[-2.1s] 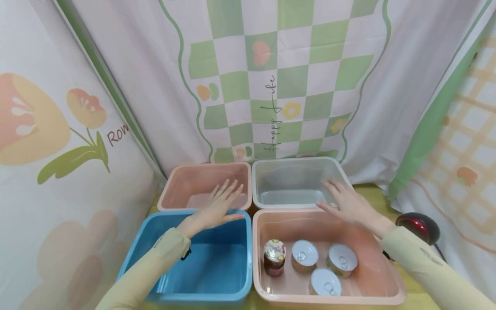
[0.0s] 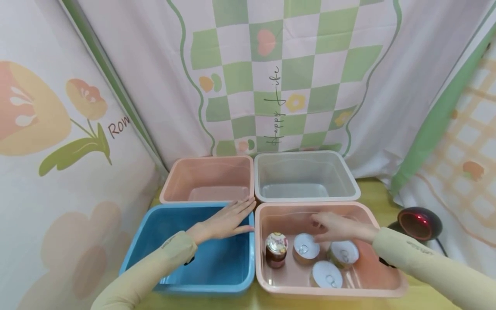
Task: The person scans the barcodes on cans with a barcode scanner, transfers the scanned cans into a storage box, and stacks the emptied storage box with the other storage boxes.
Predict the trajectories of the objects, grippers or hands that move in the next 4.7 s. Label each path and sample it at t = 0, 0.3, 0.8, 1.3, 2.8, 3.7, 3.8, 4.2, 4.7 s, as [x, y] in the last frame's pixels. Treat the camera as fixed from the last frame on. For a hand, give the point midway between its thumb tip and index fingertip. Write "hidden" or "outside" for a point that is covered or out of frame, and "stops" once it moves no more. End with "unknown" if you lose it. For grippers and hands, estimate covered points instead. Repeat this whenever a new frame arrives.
yellow pull-tab can: [306, 249] [306, 249] [306, 249] [306, 249] [300, 248] [299, 247] [300, 247] [303, 239] [323, 229]
right hand: [320, 234] [316, 237] [313, 243] [310, 243] [307, 250] [308, 247] [308, 245] [314, 236] [332, 227]

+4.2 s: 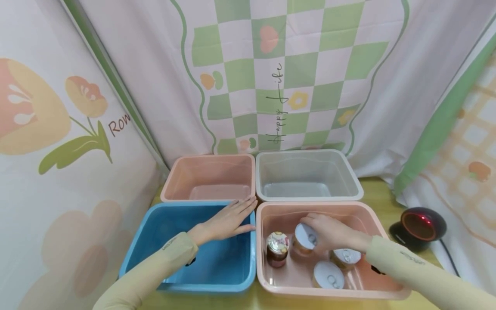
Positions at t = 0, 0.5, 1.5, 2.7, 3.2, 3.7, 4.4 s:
yellow pull-tab can: [305, 239] [325, 230] [386, 205] [412, 221] [413, 227] stops
right hand: [316, 237] [335, 228] [400, 204] [422, 218] [424, 224] stops

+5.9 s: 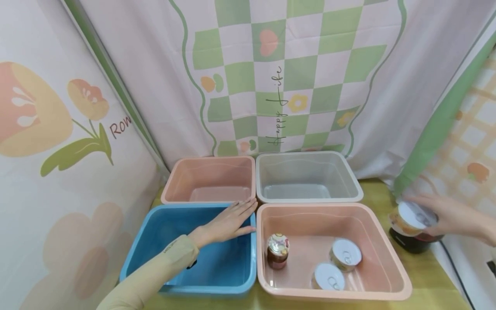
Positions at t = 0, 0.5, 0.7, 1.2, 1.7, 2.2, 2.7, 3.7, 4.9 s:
yellow pull-tab can: [412, 218] [404, 205] [398, 200] [386, 188] [371, 183] [355, 179] [340, 178] [322, 182] [320, 183]
right hand: [421, 215] [416, 202] [413, 196] [401, 186] [385, 180] [366, 176] [351, 176] [331, 179] [330, 180]

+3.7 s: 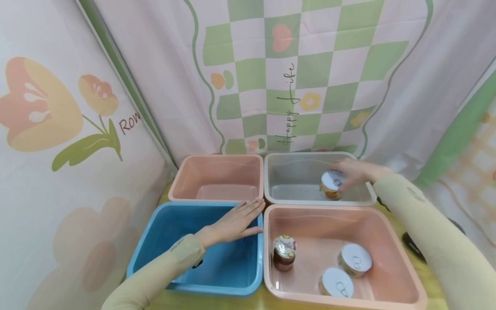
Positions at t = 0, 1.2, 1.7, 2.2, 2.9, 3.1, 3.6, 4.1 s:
yellow pull-tab can: [333, 184] [330, 184] [328, 186] [327, 188] [326, 195] stops

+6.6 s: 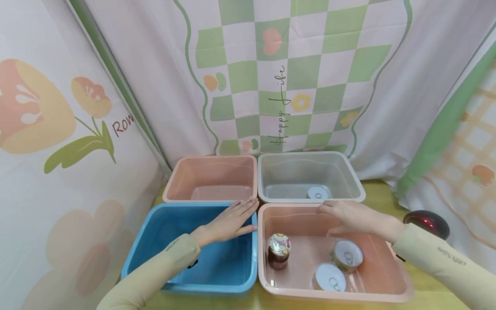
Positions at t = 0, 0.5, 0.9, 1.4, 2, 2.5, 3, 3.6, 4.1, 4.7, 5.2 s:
yellow pull-tab can: [329, 279] [329, 279] [329, 279] [329, 279] [329, 279] [328, 279] [328, 278] [315, 268] [315, 267] [314, 253] [323, 236]
right hand: [332, 224] [332, 236] [333, 251] [334, 265] [337, 282] [338, 283] [337, 283] [327, 264] [325, 264] [323, 249] [331, 234]

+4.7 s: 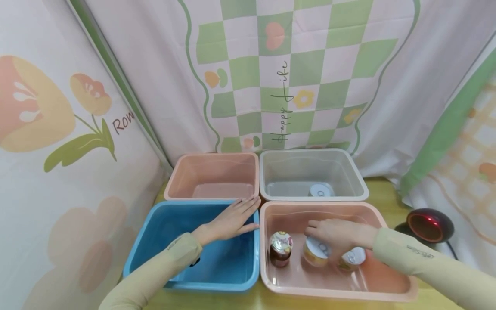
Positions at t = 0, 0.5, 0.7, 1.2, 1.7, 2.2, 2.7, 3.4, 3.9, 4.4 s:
yellow pull-tab can: [317, 251] [326, 235] [332, 231] [353, 220] [375, 213] [397, 210] [412, 210] [417, 220] [417, 226] [418, 229]
right hand: [326, 248] [334, 233] [340, 228] [364, 221] [389, 213] [409, 209] [427, 211] [432, 221] [432, 225] [432, 226]

